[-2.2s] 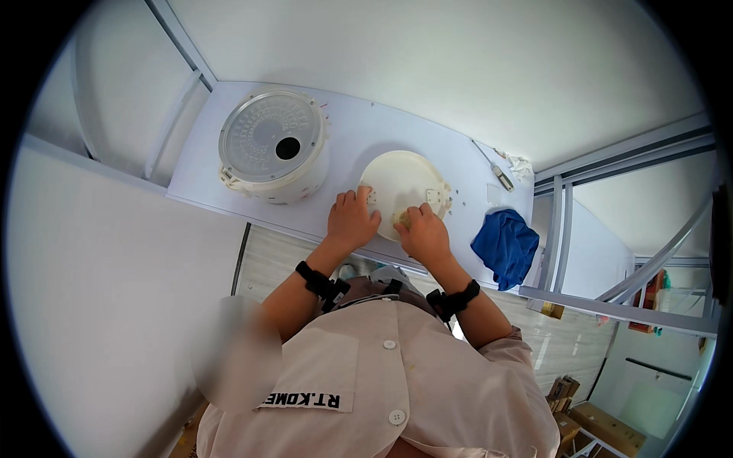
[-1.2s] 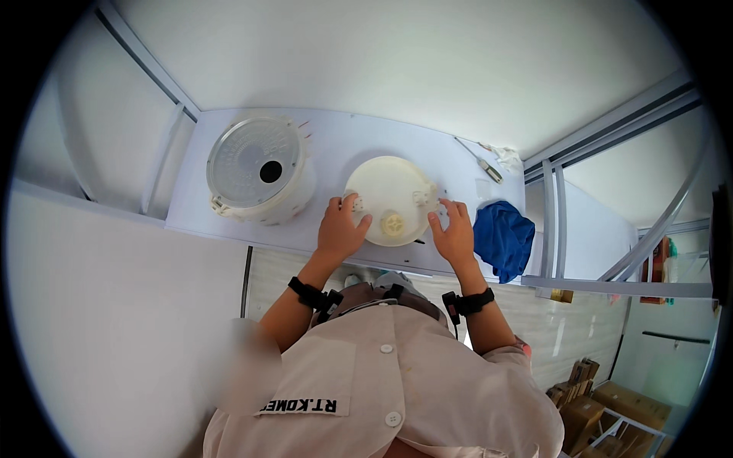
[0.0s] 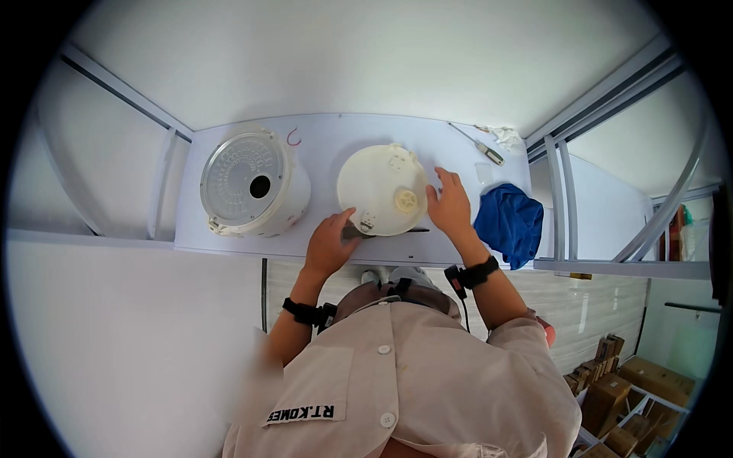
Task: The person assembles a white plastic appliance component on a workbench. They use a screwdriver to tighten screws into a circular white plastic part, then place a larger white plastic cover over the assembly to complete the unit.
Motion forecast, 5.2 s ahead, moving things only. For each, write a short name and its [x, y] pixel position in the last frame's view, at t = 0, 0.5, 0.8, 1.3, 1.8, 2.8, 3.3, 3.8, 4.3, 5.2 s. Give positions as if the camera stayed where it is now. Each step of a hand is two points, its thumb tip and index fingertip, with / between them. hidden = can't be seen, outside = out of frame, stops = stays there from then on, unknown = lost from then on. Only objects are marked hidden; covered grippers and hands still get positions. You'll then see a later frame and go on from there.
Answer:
large gray-handled screwdriver: [378, 234] [396, 233] [404, 239] [410, 257] [456, 265] [629, 256] [656, 285] [681, 286] [683, 272] [673, 251]
small metal screw: hidden [442, 203] [442, 203] [442, 203] [442, 203] [433, 196] [430, 193] [470, 217] [463, 220] [449, 227]
left hand: [359, 240]/[353, 213] [369, 238]/[357, 225] [374, 241]/[361, 230] [381, 242]/[369, 231] [401, 246]/[398, 218] [450, 219]/[436, 202] [437, 204]/[427, 198] [467, 220]/[464, 216] [459, 225]/[457, 220] [445, 231]/[447, 225]
right hand: [431, 189]/[434, 173] [418, 244]/[419, 232] [421, 244]/[418, 239] [429, 248]/[434, 245] [451, 242]/[454, 244] [486, 243]/[492, 228] [511, 258]/[517, 243] [518, 239]/[529, 224] [513, 226]/[530, 198] [495, 221]/[507, 190]

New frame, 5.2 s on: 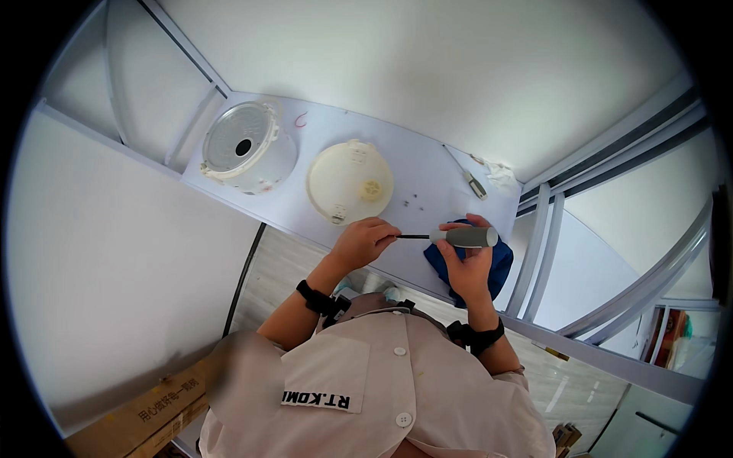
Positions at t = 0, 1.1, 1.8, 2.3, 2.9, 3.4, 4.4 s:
large gray-handled screwdriver: [451, 237] [382, 201] [363, 202] [352, 200] [340, 192] [356, 200] [355, 205]
small metal screw: [396, 236] [348, 218] [342, 210] hidden hidden hidden hidden
left hand: [394, 240]/[397, 234] [348, 221]/[351, 210] [343, 234]/[357, 201] [343, 235]/[355, 203] [347, 236]/[359, 205] [349, 236]/[359, 209] [350, 235]/[359, 212]
right hand: [437, 242]/[461, 216] [382, 211]/[407, 173] [359, 211]/[380, 186] [349, 205]/[365, 180] [345, 200]/[349, 162] [355, 205]/[369, 187] [357, 212]/[370, 193]

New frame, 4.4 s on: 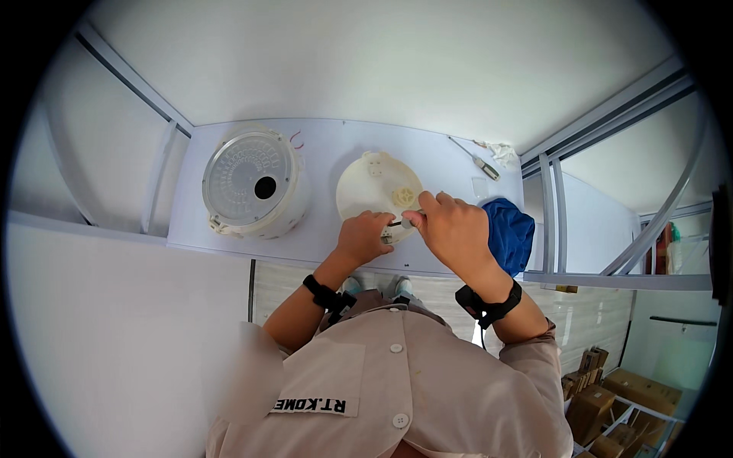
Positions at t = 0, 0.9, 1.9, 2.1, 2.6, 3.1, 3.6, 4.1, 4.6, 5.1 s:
large gray-handled screwdriver: [413, 221] [413, 218] [411, 217] [416, 213] [412, 218] [420, 220] [417, 223] [422, 224] [426, 227] [472, 216]
right hand: [417, 227]/[426, 205] [418, 225]/[426, 204] [408, 219]/[424, 206] [409, 211]/[432, 200] [410, 220]/[418, 205] [419, 221]/[441, 214] [421, 227]/[430, 216] [421, 222]/[438, 216] [425, 223]/[439, 215] [473, 210]/[485, 206]

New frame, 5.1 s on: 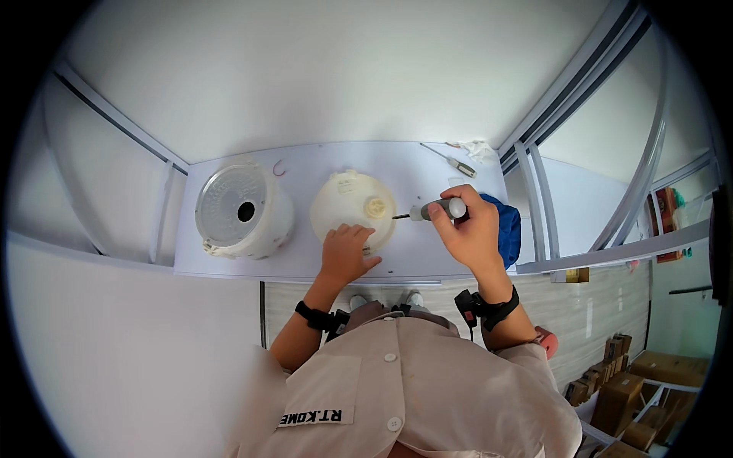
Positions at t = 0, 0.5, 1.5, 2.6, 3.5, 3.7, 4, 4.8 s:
large gray-handled screwdriver: [432, 212] [464, 241] [491, 242] [484, 235] [438, 229] [431, 229] [421, 230] [402, 236]
small metal screw: hidden [414, 207] hidden [416, 221] [383, 243] [381, 244] [377, 245] [370, 244]
left hand: [376, 258]/[372, 233] [416, 236]/[413, 220] [402, 218]/[401, 213] [419, 229]/[414, 229] [383, 246]/[382, 243] [379, 248]/[379, 244] [373, 248]/[374, 244] [371, 248]/[374, 243]
right hand: [431, 205]/[444, 200] [464, 241]/[473, 231] [488, 246]/[493, 232] [485, 236]/[490, 223] [448, 224]/[453, 212] [441, 224]/[445, 213] [430, 225]/[435, 213] [413, 241]/[416, 222]

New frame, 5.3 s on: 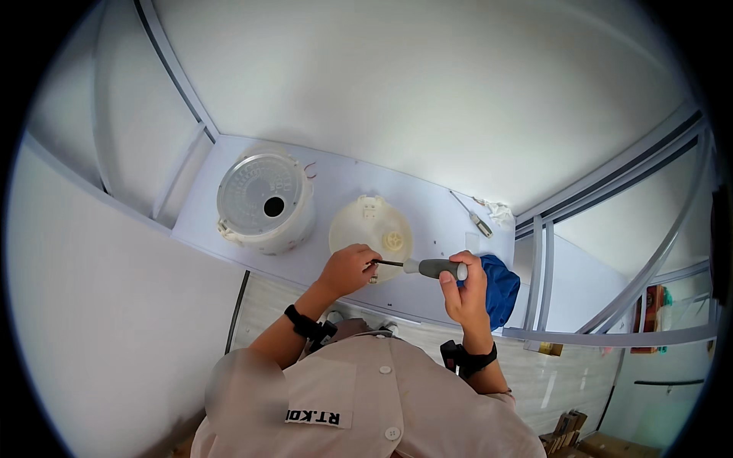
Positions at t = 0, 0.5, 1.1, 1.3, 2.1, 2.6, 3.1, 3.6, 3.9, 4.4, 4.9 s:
large gray-handled screwdriver: [425, 268] [427, 261] [427, 259] [427, 258] [442, 262] [433, 268] [411, 262] [403, 264] stops
left hand: [374, 265]/[377, 260] [371, 254]/[373, 249] [373, 255]/[377, 251] [374, 256]/[378, 252] [384, 262]/[388, 259] [379, 269]/[386, 263] [376, 282]/[376, 261] [373, 290]/[376, 264] [376, 288]/[378, 268] [376, 291]/[380, 266] [381, 287]/[381, 268]
right hand: [440, 273]/[451, 259] [443, 268]/[454, 254] [440, 265]/[453, 250] [441, 266]/[452, 250] [453, 267]/[468, 254] [437, 271]/[450, 253] [408, 268]/[422, 249] [399, 269]/[415, 250] [401, 269]/[416, 251] [399, 270]/[416, 252] [394, 271]/[421, 260]

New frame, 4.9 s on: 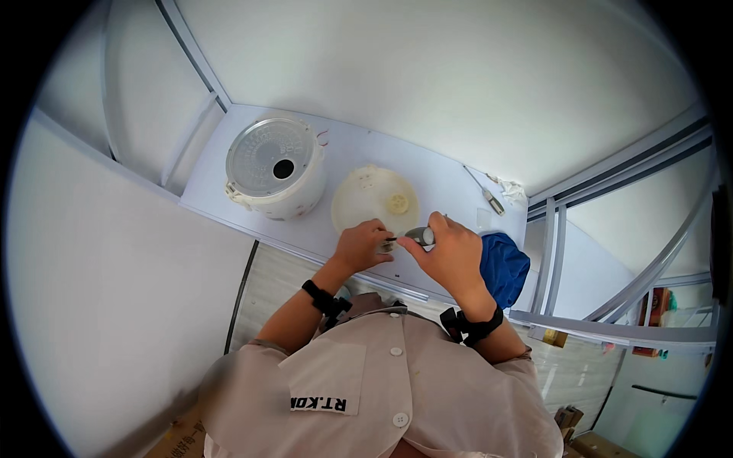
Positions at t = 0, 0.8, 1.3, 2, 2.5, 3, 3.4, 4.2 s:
right hand: [403, 240]/[431, 230] [408, 233]/[435, 212] [415, 236]/[437, 226] [409, 246]/[430, 231] [409, 245]/[429, 239] [416, 247]/[434, 235] stops

